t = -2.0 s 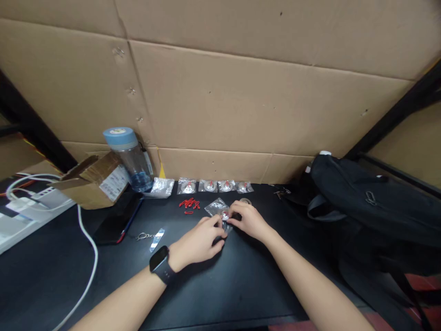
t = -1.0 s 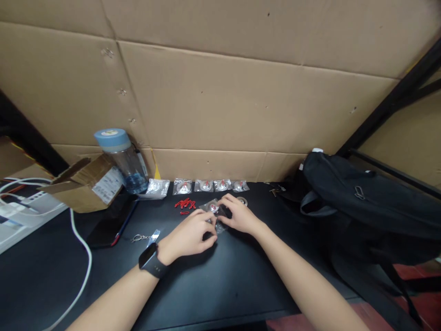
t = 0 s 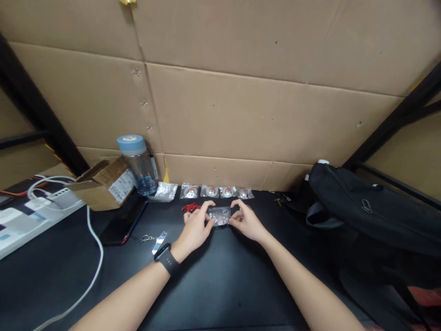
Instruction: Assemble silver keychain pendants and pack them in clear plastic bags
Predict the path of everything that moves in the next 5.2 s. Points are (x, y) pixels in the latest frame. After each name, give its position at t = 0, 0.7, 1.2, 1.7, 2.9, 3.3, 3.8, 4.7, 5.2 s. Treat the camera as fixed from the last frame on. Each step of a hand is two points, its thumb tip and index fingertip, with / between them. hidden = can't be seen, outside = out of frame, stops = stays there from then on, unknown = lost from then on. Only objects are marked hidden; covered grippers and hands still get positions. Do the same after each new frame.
clear plastic bag: (219, 216) (222, 219) (227, 214) (261, 196) stops
silver pendant with red cords: (220, 219) (224, 216) (227, 214) (260, 196) stops
silver pendant disc: (246, 209) (246, 209) (246, 209) (246, 209) (245, 209) (245, 209) (245, 209) (219, 218) (219, 218)
red cord loop: hidden hidden hidden hidden (218, 235) (217, 230) (214, 226) hidden hidden
left hand: (213, 219)/(216, 206) (218, 225)/(222, 220) (219, 220)/(220, 219) (209, 216)/(214, 216) (216, 231)/(217, 234) (218, 229)/(219, 231) (213, 223)/(213, 228) (215, 217)/(219, 218) (215, 219)/(219, 219)
right hand: (230, 221)/(229, 210) (229, 220)/(222, 218) (231, 216)/(229, 210) (265, 196)/(265, 192) (245, 214)/(244, 203) (246, 214)/(243, 205) (246, 214)/(245, 204) (221, 229)/(222, 214) (220, 230)/(221, 214)

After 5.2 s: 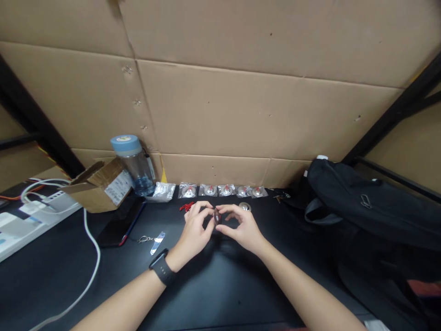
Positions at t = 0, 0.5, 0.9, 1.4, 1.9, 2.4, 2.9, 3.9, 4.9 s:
silver pendant disc: (216, 217) (218, 219) (225, 226) (223, 231) stops
silver pendant disc: (245, 207) (245, 207) (245, 207) (245, 207) (244, 208) (244, 208) (224, 209) (217, 215) (217, 214)
red cord loop: hidden (221, 216) (223, 222) (226, 229) (227, 229) (227, 229) (227, 229) hidden hidden
red cord loop: hidden hidden hidden hidden (198, 209) (202, 205) (214, 211) hidden hidden
left hand: (214, 218)/(217, 218) (219, 219)/(219, 224) (221, 226)/(224, 222) (199, 213)/(200, 211) (197, 210)/(196, 210) (198, 206)/(199, 208) (212, 211)/(213, 213) (213, 215)/(216, 216) (212, 216)/(216, 217)
right hand: (218, 229)/(219, 213) (225, 220)/(220, 219) (228, 220)/(225, 222) (230, 227)/(231, 226) (247, 215)/(243, 205) (247, 213)/(241, 201) (227, 219)/(225, 204) (218, 226)/(219, 210) (217, 228)/(219, 212)

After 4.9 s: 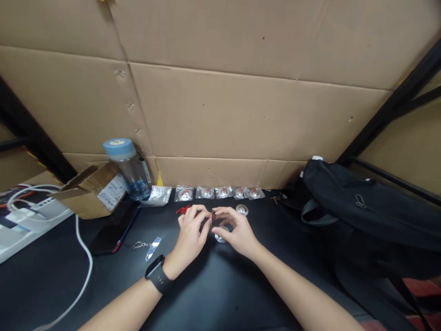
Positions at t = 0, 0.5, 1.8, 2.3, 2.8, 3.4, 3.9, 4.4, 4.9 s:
silver pendant disc: (220, 235) (220, 235) (220, 235) (220, 235) (220, 236) (222, 211) (221, 213) (215, 217) (216, 222)
silver pendant disc: (213, 218) (213, 219) (214, 223) (218, 228) (212, 230) (210, 220) (211, 214) (214, 217) (215, 222)
red cord loop: hidden hidden (214, 221) (218, 224) (213, 222) (208, 220) (208, 213) (211, 217) (211, 219)
left hand: (209, 219)/(213, 220) (211, 221)/(212, 222) (216, 223)/(218, 225) (217, 225)/(220, 222) (210, 225)/(211, 230) (206, 219)/(208, 222) (208, 212)/(208, 213) (212, 217)/(213, 218) (213, 218)/(215, 221)
right hand: (213, 232)/(215, 215) (216, 229)/(215, 215) (220, 225)/(217, 224) (223, 219)/(220, 222) (225, 237)/(223, 234) (228, 214)/(225, 216) (229, 211)/(227, 215) (219, 219)/(217, 214) (216, 236)/(215, 212)

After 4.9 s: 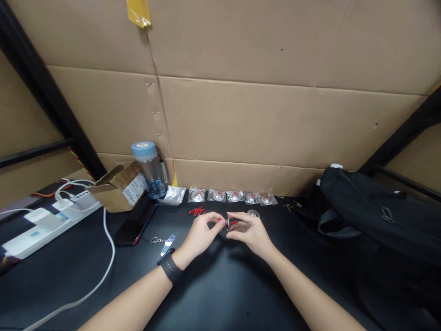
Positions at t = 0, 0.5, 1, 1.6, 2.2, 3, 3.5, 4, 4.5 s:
silver pendant disc: (229, 224) (231, 224) (233, 223) (249, 211) (245, 237) (242, 243) (240, 239) (235, 234) (232, 230)
silver pendant disc: (227, 224) (229, 224) (231, 223) (247, 210) hidden hidden hidden hidden hidden
red cord loop: (234, 222) (237, 225) (239, 224) (255, 212) (246, 232) (241, 239) (239, 234) (235, 230) hidden
red cord loop: (223, 222) (224, 223) (226, 223) (243, 211) hidden hidden hidden hidden hidden
clear plastic bag: (174, 194) (177, 194) (174, 195) (231, 226) (226, 225) (225, 222) (224, 222) (227, 219) (228, 217)
left hand: (225, 221)/(226, 224) (183, 198)/(184, 195) (165, 188)/(166, 188) (234, 244)/(240, 241) (230, 241)/(237, 235) (224, 236)/(229, 238) (225, 230)/(228, 232) (224, 236)/(233, 229) (223, 234)/(235, 223)
right hand: (228, 239)/(227, 215) (230, 236)/(230, 216) (231, 234)/(231, 215) (248, 219)/(248, 204) (245, 249)/(242, 235) (240, 253)/(240, 243) (236, 248)/(240, 241) (230, 242)/(235, 237) (233, 237)/(233, 235)

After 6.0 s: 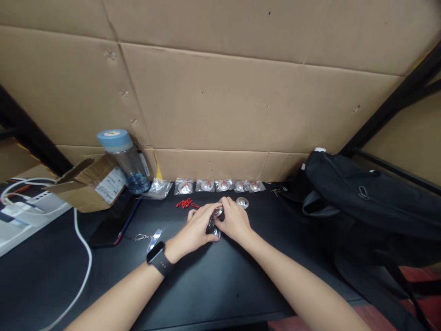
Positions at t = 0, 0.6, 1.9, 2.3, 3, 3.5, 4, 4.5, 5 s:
silver pendant disc: (219, 213) (218, 210) hidden (214, 205) (202, 196) (194, 190) stops
clear plastic bag: (216, 221) (221, 218) (215, 215) (213, 205) (195, 190) stops
silver pendant disc: (242, 202) (242, 202) (242, 202) (242, 202) (241, 204) (241, 202) (225, 208) (218, 213) (218, 216)
red cord loop: hidden hidden hidden hidden hidden (208, 212) (211, 218) (215, 214) (215, 217)
left hand: (217, 236)/(222, 206) (211, 228)/(218, 216) (214, 220)/(217, 214) (204, 206)/(206, 200) (197, 203)/(198, 201) (209, 211)/(210, 214) (213, 217)/(213, 215) (213, 215)/(217, 213) (214, 218)/(215, 217)
right hand: (219, 217)/(221, 209) (237, 220)/(226, 216) (222, 216)/(213, 212) (225, 212)/(221, 202) (243, 209)/(237, 200) (241, 208)/(236, 198) (226, 216)/(224, 203) (220, 221)/(219, 206) (220, 226)/(219, 207)

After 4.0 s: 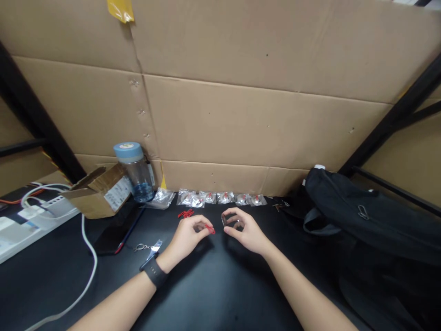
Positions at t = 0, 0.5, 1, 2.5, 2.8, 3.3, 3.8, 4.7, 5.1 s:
silver pendant disc: (225, 221) (218, 225) (218, 228) (215, 229) (216, 233) (217, 244) stops
red cord loop: (211, 230) (215, 226) (215, 230) (213, 230) (218, 231) (221, 239) (221, 239) hidden hidden
silver pendant disc: hidden (242, 217) (242, 217) (242, 217) (242, 217) (241, 217) (241, 217) (213, 222) (212, 226)
left hand: (213, 229)/(213, 228) (213, 227)/(217, 226) (214, 230)/(215, 229) (211, 229)/(214, 230) (211, 232)/(217, 225) (203, 228)/(207, 223) (193, 212)/(195, 215) (212, 226)/(214, 226) (211, 226)/(213, 227)
right hand: (226, 229)/(224, 216) (220, 234)/(219, 218) (219, 239)/(219, 219) (218, 229)/(217, 234) (219, 230)/(219, 234) (227, 231)/(227, 231) (242, 221)/(237, 215) (216, 233)/(216, 220) (214, 238)/(217, 224)

